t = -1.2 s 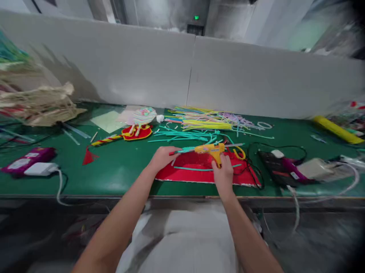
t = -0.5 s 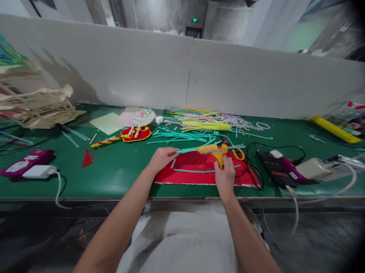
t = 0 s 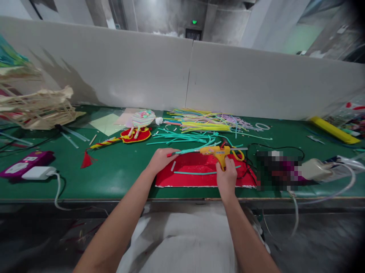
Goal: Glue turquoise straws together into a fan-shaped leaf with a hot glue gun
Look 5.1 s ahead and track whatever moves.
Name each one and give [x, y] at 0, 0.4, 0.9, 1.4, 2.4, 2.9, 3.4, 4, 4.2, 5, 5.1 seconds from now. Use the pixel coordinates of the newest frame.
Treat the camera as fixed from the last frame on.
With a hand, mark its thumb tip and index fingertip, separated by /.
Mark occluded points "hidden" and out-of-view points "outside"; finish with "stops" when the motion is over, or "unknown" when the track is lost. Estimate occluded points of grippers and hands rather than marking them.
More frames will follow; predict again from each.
yellow hot glue gun: [218, 152] [219, 152] [221, 151] [227, 150] [224, 150] [223, 148] [226, 144] [220, 149] stops
turquoise fan-shaped straw leaf: [187, 151] [188, 151] [187, 151] [188, 153] [192, 153] [195, 158] [188, 146] stops
left hand: [178, 154]/[181, 152] [178, 154]/[181, 153] [177, 154]/[180, 152] [174, 159]/[180, 153] [181, 152]/[176, 151] [195, 155]/[193, 153] [187, 147]/[186, 143] stops
right hand: [219, 163]/[222, 155] [220, 163]/[224, 156] [221, 163]/[225, 156] [222, 159]/[230, 153] [219, 158]/[224, 155] [217, 157]/[223, 154] [218, 155]/[227, 151] [218, 157]/[221, 153] stops

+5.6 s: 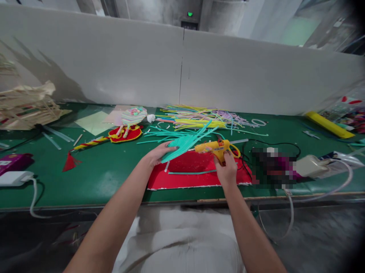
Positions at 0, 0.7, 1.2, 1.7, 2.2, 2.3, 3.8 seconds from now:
yellow hot glue gun: [216, 147] [225, 144] [232, 151] stops
turquoise fan-shaped straw leaf: [181, 146] [180, 147] [180, 157] [179, 161] stops
left hand: [179, 148]/[180, 143] [179, 150]/[180, 144] [181, 158]/[180, 148] [176, 153]/[178, 146] [173, 166]/[172, 166] [173, 167]/[173, 167] [168, 175]/[170, 174]
right hand: [215, 157]/[219, 150] [221, 153]/[229, 148] [210, 170]/[209, 165] [203, 174]/[203, 174] [199, 171]/[200, 172] stops

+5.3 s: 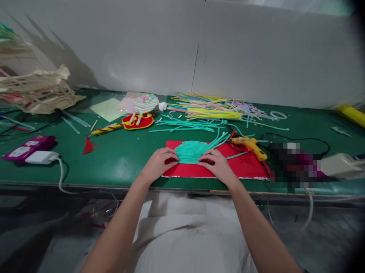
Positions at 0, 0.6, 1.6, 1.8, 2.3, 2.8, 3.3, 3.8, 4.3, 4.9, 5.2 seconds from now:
left hand: [177, 162]/[179, 161] [173, 159]/[179, 156] [175, 170]/[181, 163] [174, 170]/[180, 163] [178, 172]/[181, 163] [177, 166]/[180, 163] [177, 166]/[180, 163] [178, 165]/[179, 163] [176, 163]/[178, 156] [196, 161]/[197, 161] [196, 161]/[197, 160]
right hand: [199, 163]/[198, 161] [199, 163]/[199, 161] [199, 163]/[199, 161] [199, 162]/[198, 161] [199, 163]/[198, 161] [199, 163]/[199, 161] [199, 163]/[198, 161] [199, 162]/[198, 161] [207, 162]/[206, 160] [203, 161]/[203, 161] [203, 161]/[202, 162]

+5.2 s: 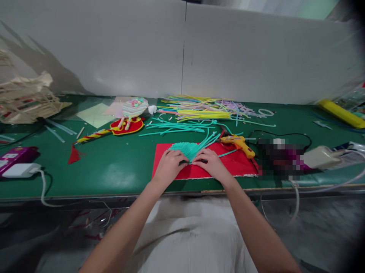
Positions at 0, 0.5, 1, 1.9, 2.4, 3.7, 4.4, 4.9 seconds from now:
turquoise fan-shaped straw leaf: [185, 151] [185, 151] [179, 154] stops
single turquoise straw: [201, 162] [201, 161] [197, 163] [196, 163] [196, 163] [194, 162] [192, 158] hidden
left hand: [187, 164]/[188, 162] [186, 164]/[188, 163] [162, 149]/[165, 149] [177, 164]/[179, 163] stops
right hand: [193, 162]/[193, 164] [194, 162]/[194, 163] [191, 163]/[191, 164] [183, 165]/[182, 164] [184, 165]/[182, 165] [188, 168]/[186, 164] [197, 155]/[195, 156] [184, 164]/[184, 164]

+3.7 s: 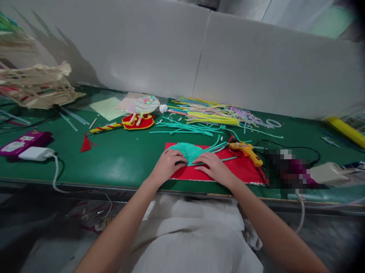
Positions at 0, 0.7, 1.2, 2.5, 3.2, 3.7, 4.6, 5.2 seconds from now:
left hand: [185, 164]/[187, 163] [185, 164]/[187, 164] [185, 164]/[187, 163] [184, 164]/[186, 163] [169, 150]/[171, 148] [175, 161]/[176, 157] [171, 155]/[172, 153] [166, 151]/[165, 151]
right hand: [197, 168]/[194, 164] [206, 157]/[204, 158] [192, 164]/[192, 164] [189, 163]/[190, 166] [201, 161]/[198, 159] [201, 160]/[200, 160] [202, 158]/[203, 159] [199, 156]/[199, 156]

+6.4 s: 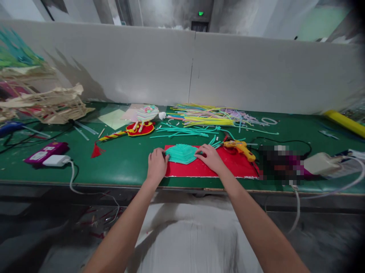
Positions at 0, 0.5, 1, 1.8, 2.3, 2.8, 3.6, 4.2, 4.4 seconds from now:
left hand: [167, 156]/[166, 153] [168, 158]/[168, 157] [166, 159]/[168, 158] [167, 159]/[168, 158] [166, 160]/[168, 158] [165, 159]/[168, 159] [161, 155]/[163, 153] [173, 149]/[169, 148] [175, 144]/[170, 144]
right hand: [195, 155]/[196, 155] [194, 155]/[195, 155] [195, 155]/[195, 155] [184, 155]/[184, 155] [172, 161]/[173, 160] [172, 161]/[173, 160] [194, 149]/[194, 151] [205, 149]/[205, 154] [207, 147]/[205, 154]

